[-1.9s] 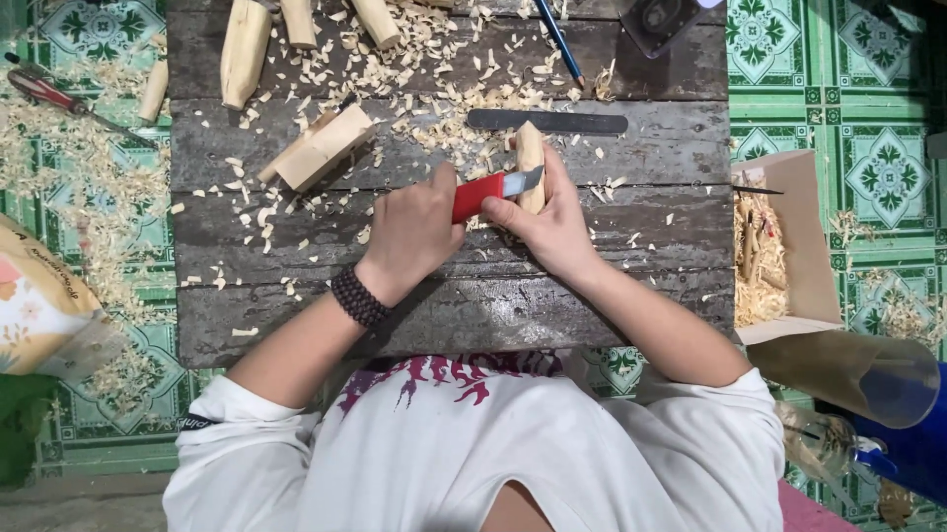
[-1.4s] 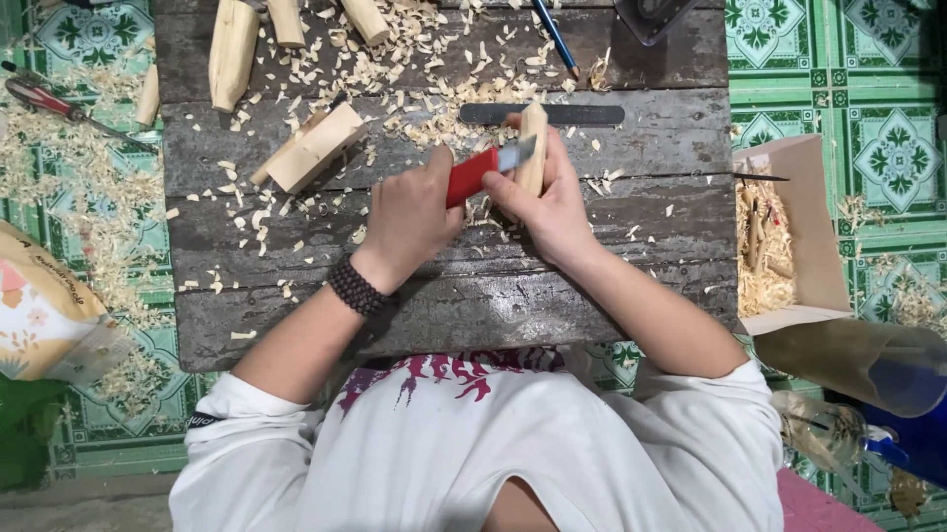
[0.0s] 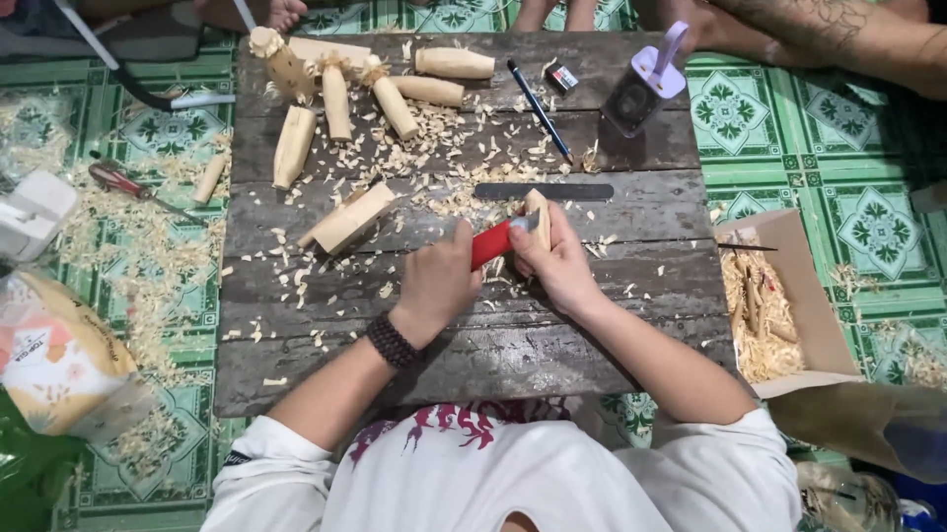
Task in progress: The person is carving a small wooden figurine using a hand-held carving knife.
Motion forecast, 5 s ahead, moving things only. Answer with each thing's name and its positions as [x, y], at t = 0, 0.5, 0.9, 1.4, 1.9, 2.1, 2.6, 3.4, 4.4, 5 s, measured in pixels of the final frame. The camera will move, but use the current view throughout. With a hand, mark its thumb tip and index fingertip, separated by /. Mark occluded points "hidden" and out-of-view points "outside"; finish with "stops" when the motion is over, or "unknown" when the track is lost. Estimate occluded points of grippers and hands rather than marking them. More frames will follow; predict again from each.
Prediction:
red utility knife: [490, 242] [479, 256] [479, 244] [474, 257] stops
small tapered wooden figurine blank: [537, 226] [530, 229] [536, 225] [535, 234] [530, 238] [530, 238] [530, 238] [527, 236] [534, 245] [537, 243]
left hand: [473, 271]/[462, 246] [458, 273]/[452, 249] [462, 272]/[453, 252] [455, 273]/[451, 252] [454, 274]/[451, 252] [453, 276]/[451, 254] stops
right hand: [511, 228]/[517, 212] [498, 254]/[511, 221] [508, 228]/[520, 223] [501, 249]/[513, 225] [498, 256]/[509, 228] [498, 260]/[508, 228] [495, 259]/[507, 209] [495, 258]/[503, 221] [500, 268]/[510, 228] [506, 253]/[512, 230]

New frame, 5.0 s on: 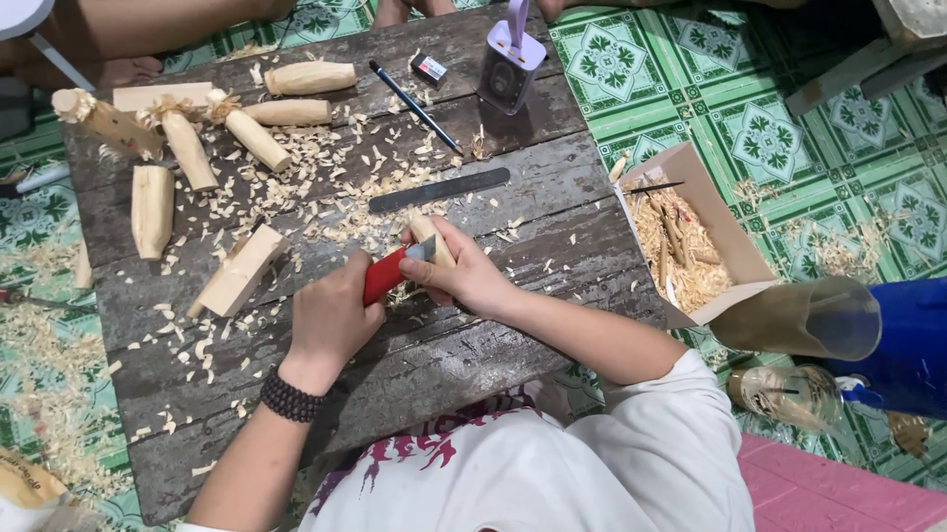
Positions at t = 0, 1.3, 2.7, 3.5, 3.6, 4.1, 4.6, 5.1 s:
red utility knife: [385, 273] [399, 277] [384, 276] [391, 280] [395, 283] stops
right hand: [402, 263]/[404, 237] [394, 293]/[408, 218] [388, 287]/[398, 225] [390, 288]/[400, 223] [393, 293]/[403, 224] [393, 292]/[405, 216] [396, 294]/[413, 218] [398, 292]/[408, 227]

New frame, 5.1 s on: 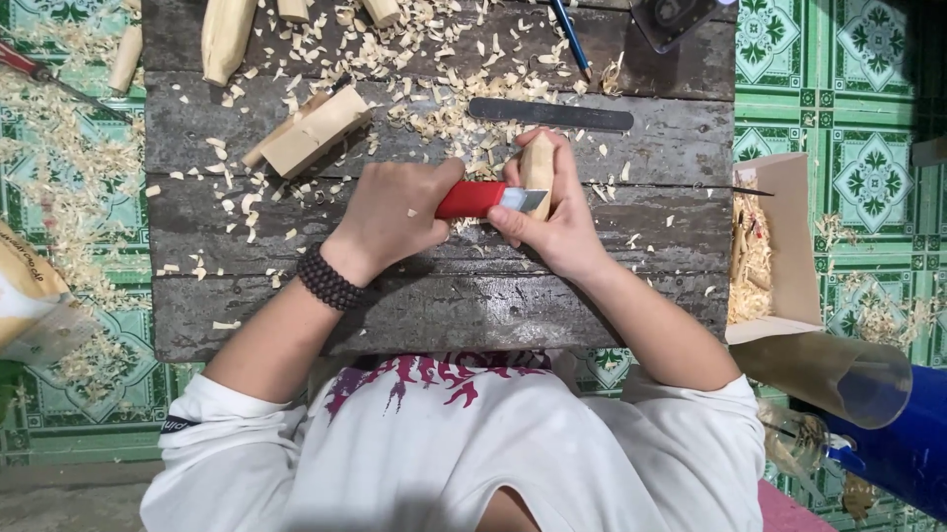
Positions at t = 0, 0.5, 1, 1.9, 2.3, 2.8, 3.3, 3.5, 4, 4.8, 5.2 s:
red utility knife: [472, 198] [477, 195] [477, 187] [428, 159] [435, 161] [440, 161] [436, 156] [439, 156] [439, 163] [427, 171] [448, 162]
small tapered wooden figurine blank: [537, 176] [538, 167] [544, 165] [517, 148] [510, 157] [510, 157] [510, 157] [510, 157] [510, 157] [510, 157] [505, 171]
left hand: [428, 210]/[450, 182] [436, 210]/[445, 184] [436, 209]/[449, 177] [414, 185]/[415, 141] [407, 179]/[420, 144] [423, 176]/[426, 142] [434, 169]/[416, 115] [434, 172]/[427, 110] [436, 174]/[429, 119] [404, 197]/[426, 140] [430, 184]/[439, 141]
right hand: [486, 205]/[522, 135] [496, 190]/[523, 130] [496, 186]/[526, 127] [510, 165]/[525, 104] [728, 122]/[729, 85] [666, 142]/[662, 98] [723, 449]/[736, 435] outside outside [819, 450]/[851, 444] [496, 195]/[518, 141]

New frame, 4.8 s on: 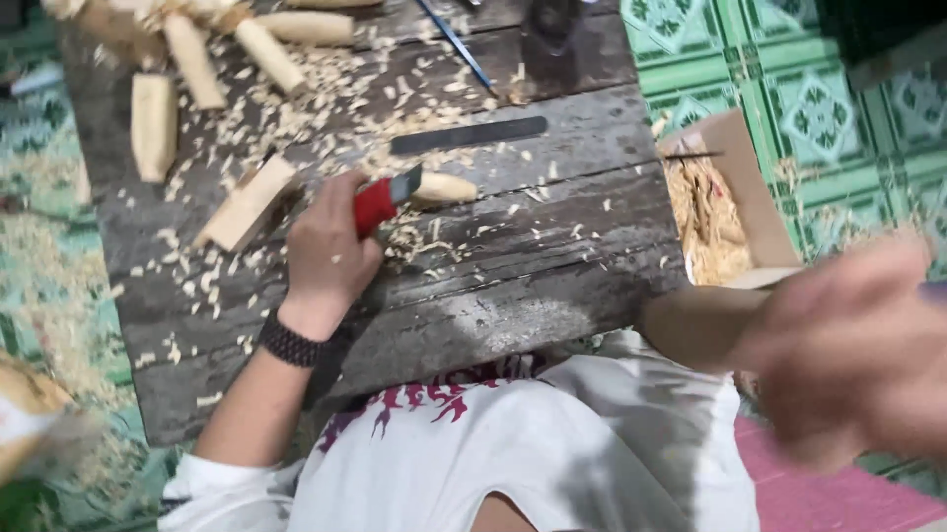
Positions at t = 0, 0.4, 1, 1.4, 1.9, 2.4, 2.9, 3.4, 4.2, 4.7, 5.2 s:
red utility knife: [374, 204] [388, 192] [406, 207] [412, 209] [420, 212] [413, 204] [427, 211] [434, 197] [426, 210] [424, 195] [425, 208]
small tapered wooden figurine blank: [441, 188] [443, 189] [470, 180] [464, 185] [460, 179] [458, 172] [472, 181] [471, 176] [470, 187] [475, 189] [465, 184]
left hand: [359, 233]/[364, 176] [377, 216]/[374, 175] [431, 219]/[389, 201] [432, 224]/[391, 199] [409, 242]/[393, 205] [391, 229]/[386, 200] [405, 232]/[396, 200] [407, 213]/[399, 198] [412, 226]/[396, 206] [400, 211]/[394, 199] [403, 224]/[393, 205]
right hand: [744, 404]/[763, 393] [438, 214]/[445, 160] [446, 216]/[443, 156] [430, 245]/[429, 177] [428, 225]/[429, 174] [422, 210]/[432, 172] [428, 215]/[443, 181] [439, 179]/[449, 185] [420, 221]/[438, 179] [435, 183]/[451, 192] [423, 210]/[437, 176]

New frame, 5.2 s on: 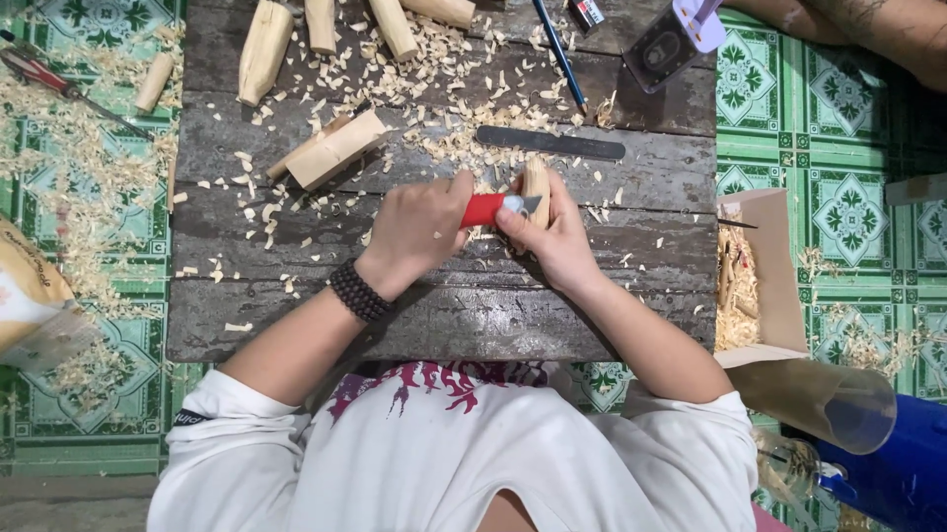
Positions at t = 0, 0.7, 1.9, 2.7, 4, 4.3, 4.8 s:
red utility knife: [482, 210] [482, 210] [482, 210] [485, 203] [482, 199] [483, 191] [477, 207]
left hand: [456, 221]/[454, 200] [460, 223]/[456, 202] [456, 218]/[456, 203] [450, 206]/[455, 197] [449, 203]/[450, 195] [458, 203]/[454, 190] [456, 217]/[449, 196]
right hand: [495, 208]/[512, 182] [497, 215]/[516, 172] [491, 233]/[506, 177] [506, 192]/[513, 201] [496, 193]/[508, 195] [513, 184]/[515, 187] [505, 237]/[514, 175]

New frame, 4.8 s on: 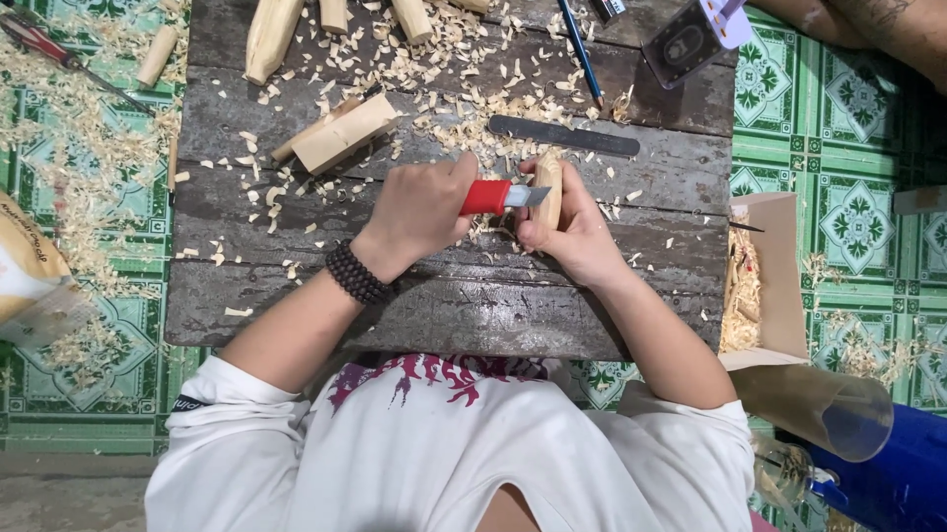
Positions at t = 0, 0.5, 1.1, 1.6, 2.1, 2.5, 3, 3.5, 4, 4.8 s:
red utility knife: [485, 197] [479, 190] [473, 197] [498, 224] [507, 265] [513, 273] [520, 278] [514, 278] [508, 257] [502, 243]
small tapered wooden figurine blank: [546, 194] [605, 222] [588, 345] [585, 341] [576, 331] [596, 337] [598, 343] [591, 345] [605, 314] [621, 226]
left hand: [463, 206]/[457, 184] [460, 201]/[456, 178] [453, 209]/[453, 184] [532, 263]/[531, 255] [541, 306]/[548, 286] [547, 313]/[555, 287] [555, 321]/[560, 290] [548, 319]/[549, 286] [532, 266]/[534, 292] [532, 245]/[538, 271]
right hand: [514, 228]/[526, 165] [529, 218]/[586, 201] [561, 290]/[576, 306] [552, 278]/[577, 303] [570, 288]/[580, 307] [590, 337]/[607, 332] [566, 300]/[595, 322] [553, 295]/[587, 306] [582, 267]/[600, 276] [577, 211]/[582, 232]

